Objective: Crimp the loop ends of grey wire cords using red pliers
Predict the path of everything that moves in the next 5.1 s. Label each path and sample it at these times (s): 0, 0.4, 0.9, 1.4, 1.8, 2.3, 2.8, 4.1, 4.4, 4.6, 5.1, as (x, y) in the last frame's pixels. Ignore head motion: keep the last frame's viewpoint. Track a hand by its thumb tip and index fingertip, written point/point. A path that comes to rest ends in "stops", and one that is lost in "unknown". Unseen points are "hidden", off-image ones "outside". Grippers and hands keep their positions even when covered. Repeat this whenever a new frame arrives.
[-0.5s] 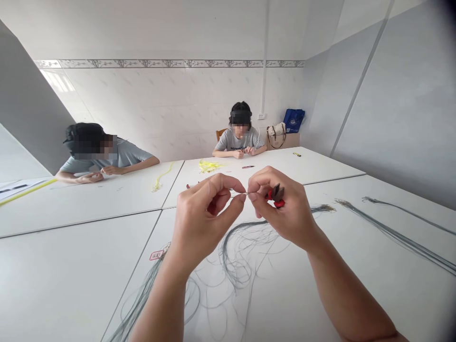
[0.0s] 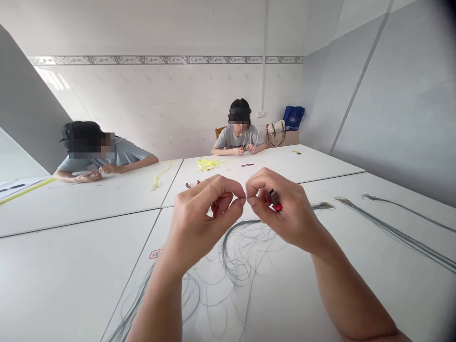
red-handled pliers: (275, 200) (279, 199) (287, 199) (300, 177) (339, 151) (329, 198) (337, 200) (346, 208) stops
grey wire cord: (246, 198) (247, 195) (248, 195) (250, 173) (285, 179) (289, 203) (294, 205) hidden hidden hidden hidden
left hand: (235, 199)/(241, 203) (233, 196)/(240, 201) (235, 197)/(238, 200) (213, 178)/(228, 189) (216, 187)/(220, 195) (245, 197)/(248, 211) (208, 192)/(206, 212) unknown
right hand: (252, 198)/(254, 204) (253, 196)/(257, 205) (258, 195)/(260, 204) (276, 171)/(279, 178) (322, 150)/(321, 151) (320, 196)/(320, 200) (327, 202)/(332, 202) (337, 209)/(338, 215) stops

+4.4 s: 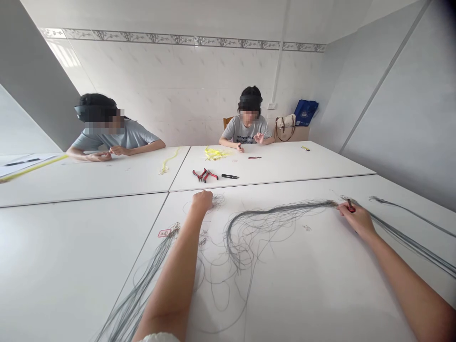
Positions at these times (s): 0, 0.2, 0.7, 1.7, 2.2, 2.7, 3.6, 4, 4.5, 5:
red-handled pliers: (351, 206) (350, 206) (350, 207) (350, 207) (349, 206) (347, 203) (279, 145) (326, 119) (412, 108) (246, 174)
small bunch of grey wire cords: hidden hidden hidden (202, 184) (191, 174) (201, 169) (234, 185) (226, 195) (220, 194) (212, 182)
right hand: (341, 207)/(340, 212) (341, 207)/(340, 211) (342, 207)/(340, 211) (342, 209)/(339, 212) (340, 209)/(340, 212) (332, 198)/(330, 201) (245, 141)/(251, 149) (286, 102)/(293, 113) (390, 84)/(404, 88) (229, 179)/(234, 180)

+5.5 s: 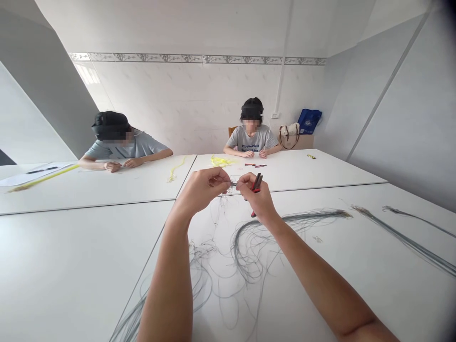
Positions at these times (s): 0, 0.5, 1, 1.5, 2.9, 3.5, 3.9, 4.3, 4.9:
red-handled pliers: (256, 188) (261, 186) (264, 184) (266, 184) (261, 189) (268, 181) (281, 177) (364, 171) (363, 169)
grey wire cord: hidden hidden hidden hidden (242, 185) (244, 180) (247, 171) (275, 166) (287, 175)
small bunch of grey wire cords: (226, 193) (231, 190) (235, 190) (234, 188) (233, 193) (231, 190) (222, 185) (216, 185) (212, 188)
left hand: (228, 185)/(228, 187) (228, 182)/(230, 184) (237, 184)/(235, 186) (235, 179)/(233, 182) (239, 183)/(240, 190) (237, 178)/(234, 184) (225, 173)/(224, 175) (221, 170)/(219, 176) (208, 175)/(212, 180)
right hand: (236, 184)/(240, 189) (242, 180)/(240, 188) (244, 180)/(246, 185) (247, 177)/(242, 180) (245, 184)/(246, 187) (247, 181)/(249, 180) (259, 169)/(262, 171) (361, 146)/(363, 155) unknown

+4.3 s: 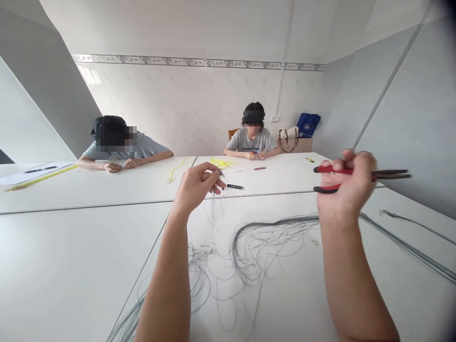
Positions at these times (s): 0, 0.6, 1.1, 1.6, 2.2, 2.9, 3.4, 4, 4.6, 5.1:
red-handled pliers: (360, 176) (359, 174) (358, 171) (254, 194) (273, 188) (310, 180) (317, 177) (330, 177) (304, 184) (289, 186)
grey wire cord: (274, 169) (286, 179) (270, 178) (233, 197) (243, 188) (262, 188) (276, 183) (260, 164) (254, 169) (263, 181)
small bunch of grey wire cords: (217, 187) (212, 190) (218, 192) (225, 200) (225, 199) (225, 212) (225, 212) (225, 212) (225, 212) hidden
left hand: (221, 173)/(219, 178) (209, 177)/(212, 182) (215, 177)/(216, 181) (231, 172)/(231, 180) (235, 185)/(230, 190) (213, 205)/(214, 199) (265, 202)/(265, 227) (225, 166)/(230, 158) (184, 152)/(214, 125) (259, 181)/(259, 185)

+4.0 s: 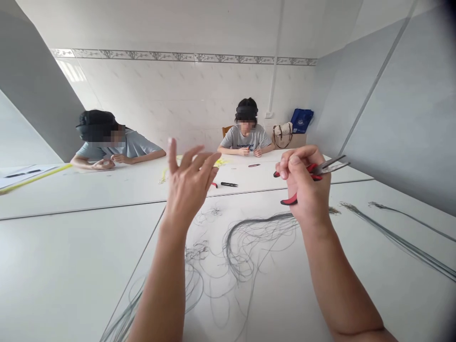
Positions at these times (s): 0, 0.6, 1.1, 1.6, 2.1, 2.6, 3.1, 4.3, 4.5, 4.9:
red-handled pliers: (313, 173) (289, 181) (274, 183) (272, 180) (258, 184) (259, 186) stops
grey wire cord: (246, 161) (237, 168) (248, 180) (242, 178) (241, 180) (244, 181) stops
left hand: (212, 165)/(218, 156) (160, 153)/(191, 123) (244, 179)/(244, 184) (234, 177)/(237, 182) (234, 178)/(237, 181) (238, 181)/(242, 183) (237, 182)/(241, 186) (234, 181)/(236, 186) stops
right hand: (289, 158)/(293, 165) (263, 170)/(268, 177) (251, 173)/(258, 185) (258, 178)/(253, 170) (262, 181)/(249, 178) (261, 184)/(252, 183) stops

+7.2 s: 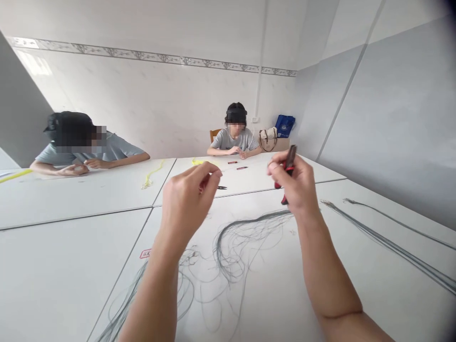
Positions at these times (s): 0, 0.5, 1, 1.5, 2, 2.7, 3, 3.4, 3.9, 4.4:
red-handled pliers: (289, 169) (317, 195) (320, 204) (316, 217) (298, 212) (235, 194) (243, 189) (236, 192) (242, 193) (255, 186)
grey wire cord: (248, 174) (273, 202) (284, 211) hidden hidden hidden hidden hidden hidden hidden
small bunch of grey wire cords: hidden (206, 216) (206, 216) (205, 218) (204, 207) (212, 198) (217, 199) (222, 201) (219, 201) (213, 200)
left hand: (214, 176)/(218, 182) (209, 199)/(208, 210) (201, 206)/(202, 208) (202, 215)/(202, 213) (205, 201)/(205, 204) (212, 192)/(215, 184) (216, 194)/(223, 186) (218, 195)/(227, 189) (214, 195)/(222, 190) (209, 192)/(212, 197)
right hand: (269, 166)/(271, 167) (311, 196)/(311, 198) (315, 203)/(319, 206) (310, 206)/(306, 211) (289, 204)/(287, 210) (222, 194)/(222, 197) (230, 186)/(229, 190) (224, 195)/(228, 199) (223, 192)/(230, 194) (244, 176)/(249, 179)

